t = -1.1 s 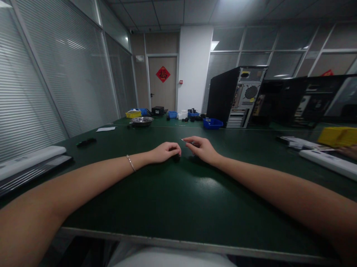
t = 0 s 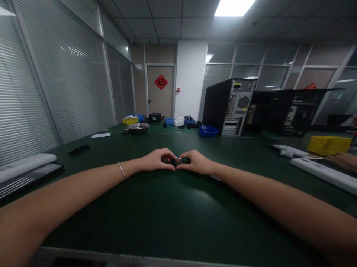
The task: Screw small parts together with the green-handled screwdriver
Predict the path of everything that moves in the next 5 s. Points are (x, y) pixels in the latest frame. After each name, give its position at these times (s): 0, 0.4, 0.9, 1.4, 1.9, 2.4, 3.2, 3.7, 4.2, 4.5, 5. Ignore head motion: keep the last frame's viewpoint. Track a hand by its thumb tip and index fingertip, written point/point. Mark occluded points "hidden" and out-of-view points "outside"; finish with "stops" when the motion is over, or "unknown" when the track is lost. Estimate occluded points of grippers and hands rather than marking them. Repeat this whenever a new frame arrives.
green-handled screwdriver: (184, 160) (187, 154) (184, 157) (183, 157) (181, 158) (181, 160) (185, 153) (186, 155) stops
small black plastic part: (174, 164) (174, 154) (174, 156) (172, 156) (173, 156) hidden hidden hidden hidden hidden hidden
small black plastic part: hidden hidden hidden hidden hidden hidden (166, 148) (171, 150) (171, 151) stops
left hand: (173, 169)/(176, 160) (176, 163)/(176, 151) (177, 165)/(176, 154) (177, 164)/(175, 152) (176, 158)/(178, 153) (143, 134)/(145, 135) (168, 150)/(171, 147) (170, 153)/(175, 149) (171, 154)/(175, 150) stops
right hand: (179, 168)/(177, 164) (179, 158)/(176, 152) (177, 160)/(174, 155) (177, 160)/(175, 154) (176, 160)/(174, 155) (176, 162)/(172, 158) (181, 154)/(176, 149) (181, 155)/(174, 149) (181, 156)/(174, 150) (181, 157)/(174, 152) (181, 157)/(174, 153)

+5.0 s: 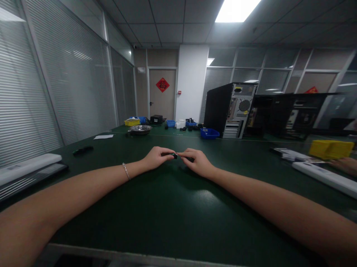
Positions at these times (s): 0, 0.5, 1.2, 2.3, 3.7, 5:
small black plastic part: (175, 156) (175, 156) (174, 154) (174, 155) (177, 163) (178, 165)
left hand: (174, 158)/(178, 154) (174, 158)/(178, 154) (174, 154)/(175, 151) (174, 157)/(178, 154) (180, 164)/(182, 167) (176, 170)/(180, 161)
right hand: (184, 159)/(176, 155) (183, 159)/(176, 155) (182, 161)/(175, 157) (183, 160)/(178, 157) (185, 155)/(181, 154) (183, 170)/(181, 167)

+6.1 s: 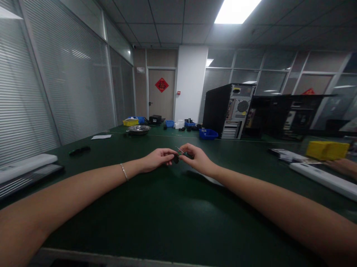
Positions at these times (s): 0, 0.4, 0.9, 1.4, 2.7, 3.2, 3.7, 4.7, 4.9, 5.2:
green-handled screwdriver: (188, 154) (187, 154) (186, 156) (184, 158) (183, 162) (188, 154) (187, 158) stops
left hand: (174, 157)/(179, 155) (174, 155)/(178, 153) (176, 157)/(180, 154) (178, 157)/(181, 150) (137, 133)/(141, 134) (173, 155)/(176, 153) (172, 156)/(177, 153) stops
right hand: (181, 158)/(179, 152) (180, 159)/(178, 153) (179, 160)/(176, 155) (179, 160)/(176, 156) (180, 166)/(174, 160) (184, 155)/(180, 148) (182, 160)/(176, 154) stops

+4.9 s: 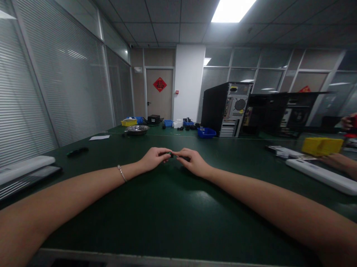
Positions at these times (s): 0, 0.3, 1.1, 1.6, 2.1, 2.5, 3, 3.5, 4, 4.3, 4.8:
small black plastic part: (171, 155) (171, 155) (170, 152) (169, 152) (170, 152) (171, 153) (172, 154) (172, 154) (171, 163) (171, 167) (169, 166)
left hand: (171, 156)/(174, 154) (170, 157)/(174, 155) (171, 154)/(173, 149) (171, 157)/(175, 148) (170, 155)/(174, 150) (170, 155)/(175, 151) (171, 156)/(175, 151) (171, 155)/(175, 151) (173, 160)/(177, 162) (175, 166)/(177, 168) (175, 176)/(178, 165)

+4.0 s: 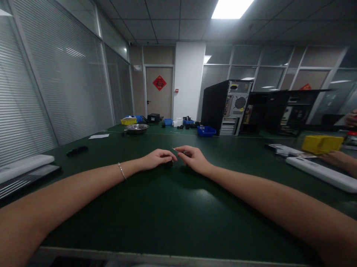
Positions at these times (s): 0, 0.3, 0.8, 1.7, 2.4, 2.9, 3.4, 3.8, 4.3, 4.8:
left hand: (172, 159)/(176, 161) (174, 164)/(177, 166) (175, 174)/(178, 163) (172, 163)/(174, 152) (175, 164)/(176, 153) (176, 163)/(174, 152) (175, 157)/(175, 151) (176, 157)/(176, 151) (149, 137)/(153, 134) (140, 138)/(142, 136)
right hand: (179, 154)/(174, 150) (179, 154)/(175, 150) (179, 155)/(174, 152) (178, 158)/(179, 152) (176, 159)/(177, 154) (176, 158)/(178, 155) (177, 158)/(178, 155) (176, 161)/(176, 157) (178, 156)/(176, 154) (179, 157)/(177, 154)

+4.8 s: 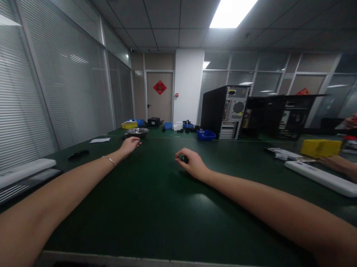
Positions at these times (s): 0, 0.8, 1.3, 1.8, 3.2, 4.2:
left hand: (140, 142)/(142, 140) (169, 163)/(172, 158) (169, 161)/(172, 157) (169, 160)/(172, 156) (171, 157)/(174, 153) (171, 159)/(172, 149)
right hand: (178, 161)/(176, 158) (177, 165)/(178, 150) (181, 157)/(178, 153) (179, 163)/(173, 156) stops

